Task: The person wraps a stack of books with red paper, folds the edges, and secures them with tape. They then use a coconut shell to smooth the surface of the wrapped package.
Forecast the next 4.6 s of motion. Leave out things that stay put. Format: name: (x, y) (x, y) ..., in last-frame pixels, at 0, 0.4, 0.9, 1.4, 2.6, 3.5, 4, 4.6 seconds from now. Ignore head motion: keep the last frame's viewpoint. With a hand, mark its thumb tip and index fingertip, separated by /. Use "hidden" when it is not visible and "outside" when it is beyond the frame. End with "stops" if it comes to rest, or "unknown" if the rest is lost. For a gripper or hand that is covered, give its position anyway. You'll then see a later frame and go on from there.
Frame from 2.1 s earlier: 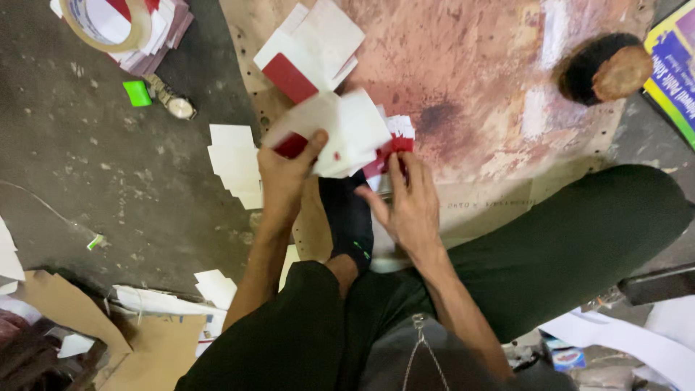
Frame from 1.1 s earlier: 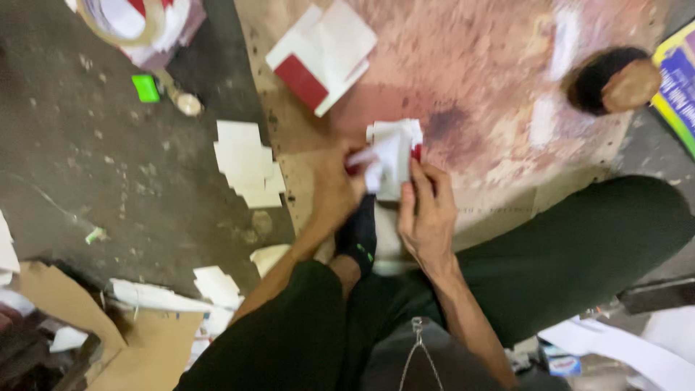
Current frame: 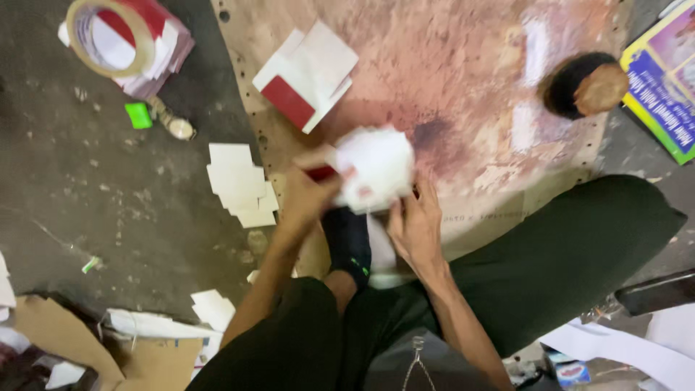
small bunch of red and white card blanks: (364, 169) (370, 167) (350, 154) hidden hidden hidden hidden hidden
pile of red and white card blanks: (306, 76) (306, 76) (306, 76) (306, 76) (259, 55) (352, 182) (352, 150) (371, 196)
left hand: (362, 165)/(359, 160) (359, 156)/(347, 152) (361, 158)/(361, 151) (370, 164)/(351, 131) (317, 96)/(301, 81) (354, 169)/(361, 138) (325, 181)/(331, 153) (351, 186)/(359, 161)
right hand: (392, 183)/(397, 165) (397, 180)/(398, 161) (394, 179)/(400, 160) (391, 186)/(389, 169) (330, 64)/(355, 31) (382, 163)/(394, 154) (414, 270)/(409, 250) (406, 191)/(411, 174)

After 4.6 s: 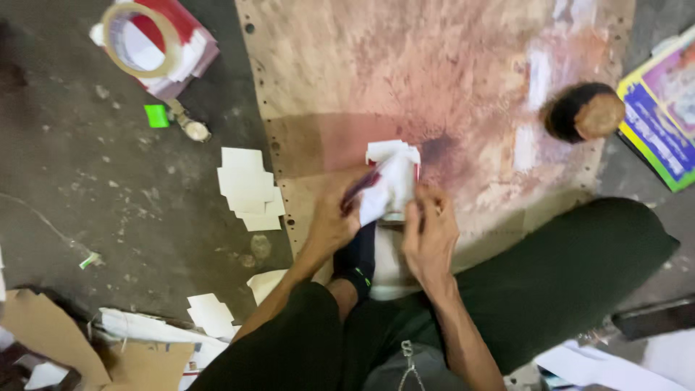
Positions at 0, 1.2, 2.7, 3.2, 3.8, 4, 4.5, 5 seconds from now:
pile of red and white card blanks: (380, 190) (372, 193) (366, 152) (347, 140) (368, 156) (372, 182) (368, 180) (364, 175)
left hand: (354, 186)/(363, 162) (352, 194)/(353, 173) (343, 172)/(338, 150) (325, 154)/(321, 140) (340, 172)/(346, 148) (354, 179)/(346, 155) (354, 174)/(348, 150) (355, 165)/(345, 144)
right hand: (408, 192)/(414, 175) (400, 186)/(407, 163) (391, 183)/(401, 162) (379, 189)/(399, 162) (397, 186)/(402, 166) (395, 176)/(410, 150) (384, 177)/(407, 149) (385, 176)/(399, 153)

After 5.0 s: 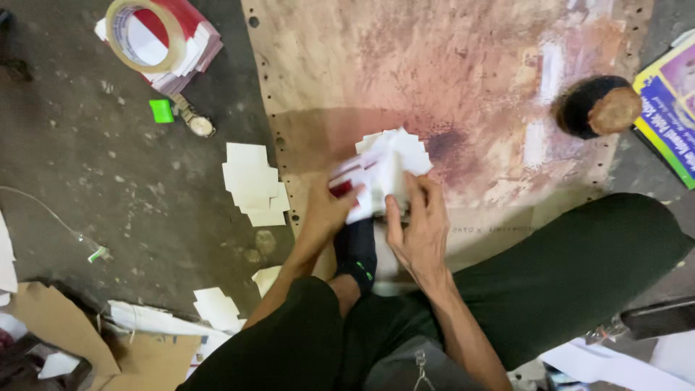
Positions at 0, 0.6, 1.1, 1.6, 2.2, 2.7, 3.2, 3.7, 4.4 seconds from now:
pile of red and white card blanks: (369, 184) (361, 169) (374, 179) (368, 181) (367, 159) (370, 173) (372, 182) (371, 193) (361, 142)
left hand: (360, 174)/(351, 152) (336, 166)/(329, 147) (359, 190)/(352, 173) (359, 172)/(347, 158) (354, 162)/(343, 158) (354, 173)/(343, 157) (366, 171)/(355, 156) (364, 184)/(348, 163) (352, 158)/(346, 156)
right hand: (389, 185)/(403, 163) (410, 214)/(403, 200) (403, 192)/(401, 176) (395, 192)/(399, 169) (394, 195)/(402, 172) (392, 201)/(403, 178) (389, 196)/(403, 168) (386, 204)/(397, 183) (391, 210)/(401, 189)

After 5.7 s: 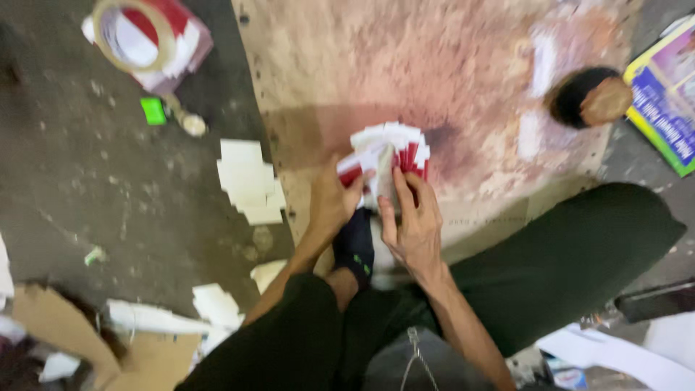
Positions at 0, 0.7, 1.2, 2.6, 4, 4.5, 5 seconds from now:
stack of folded red and white cards: (400, 159) (400, 159) (400, 159) (400, 159) (361, 183) (348, 163) (349, 175)
pile of red and white card blanks: (367, 173) (348, 141) (365, 164) hidden hidden hidden hidden
left hand: (357, 162)/(338, 146) (345, 154)/(342, 153) (351, 164)/(342, 155) (374, 172)/(348, 135) (388, 135)/(385, 132) (363, 158)/(357, 137) (381, 180)/(386, 166)
right hand: (385, 190)/(391, 172) (382, 197)/(392, 177) (384, 193)/(390, 175) (390, 193)/(390, 171) (388, 195)/(401, 160) (392, 177)/(422, 122) (401, 161)/(391, 148)

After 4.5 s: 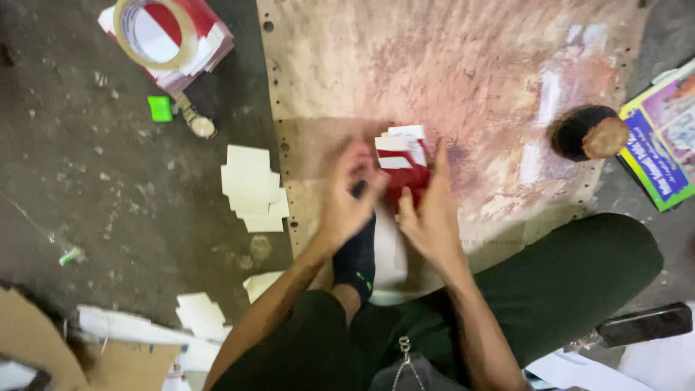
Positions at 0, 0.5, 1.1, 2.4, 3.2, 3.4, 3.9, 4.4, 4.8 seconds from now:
stack of folded red and white cards: (403, 163) (383, 172) (413, 178) (413, 160) (391, 145) (393, 162) (395, 136) (389, 148) (391, 176)
left hand: (373, 159)/(368, 138) (389, 182)/(394, 169) (412, 195)/(398, 119) (381, 178)/(386, 144) (404, 177)/(369, 97) (397, 167)/(381, 114) (384, 166)/(371, 128) (367, 156)/(374, 148) (375, 144)/(379, 139)
right hand: (403, 180)/(441, 129) (413, 165)/(407, 152) (446, 192)/(457, 129) (457, 128)/(487, 100) (421, 168)/(452, 114) (406, 167)/(442, 116) (397, 161)/(420, 119) (393, 178)/(394, 137) (389, 170)/(429, 135)

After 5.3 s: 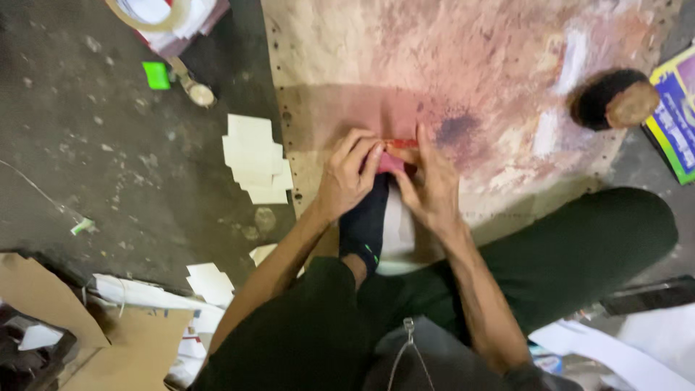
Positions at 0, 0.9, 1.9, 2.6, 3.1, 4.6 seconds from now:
stack of folded red and white cards: (391, 157) (391, 146) (383, 166) (391, 176) (400, 122) (463, 101)
left hand: (374, 157)/(375, 149) (365, 165)/(373, 141) (378, 166)/(386, 144) (383, 168)/(391, 157) (362, 145)/(375, 117) (435, 106)/(412, 73)
right hand: (392, 175)/(419, 129) (399, 191)/(470, 161) (397, 163)/(405, 137) (397, 169)/(406, 148) (416, 153)/(480, 120) (429, 121)/(503, 86)

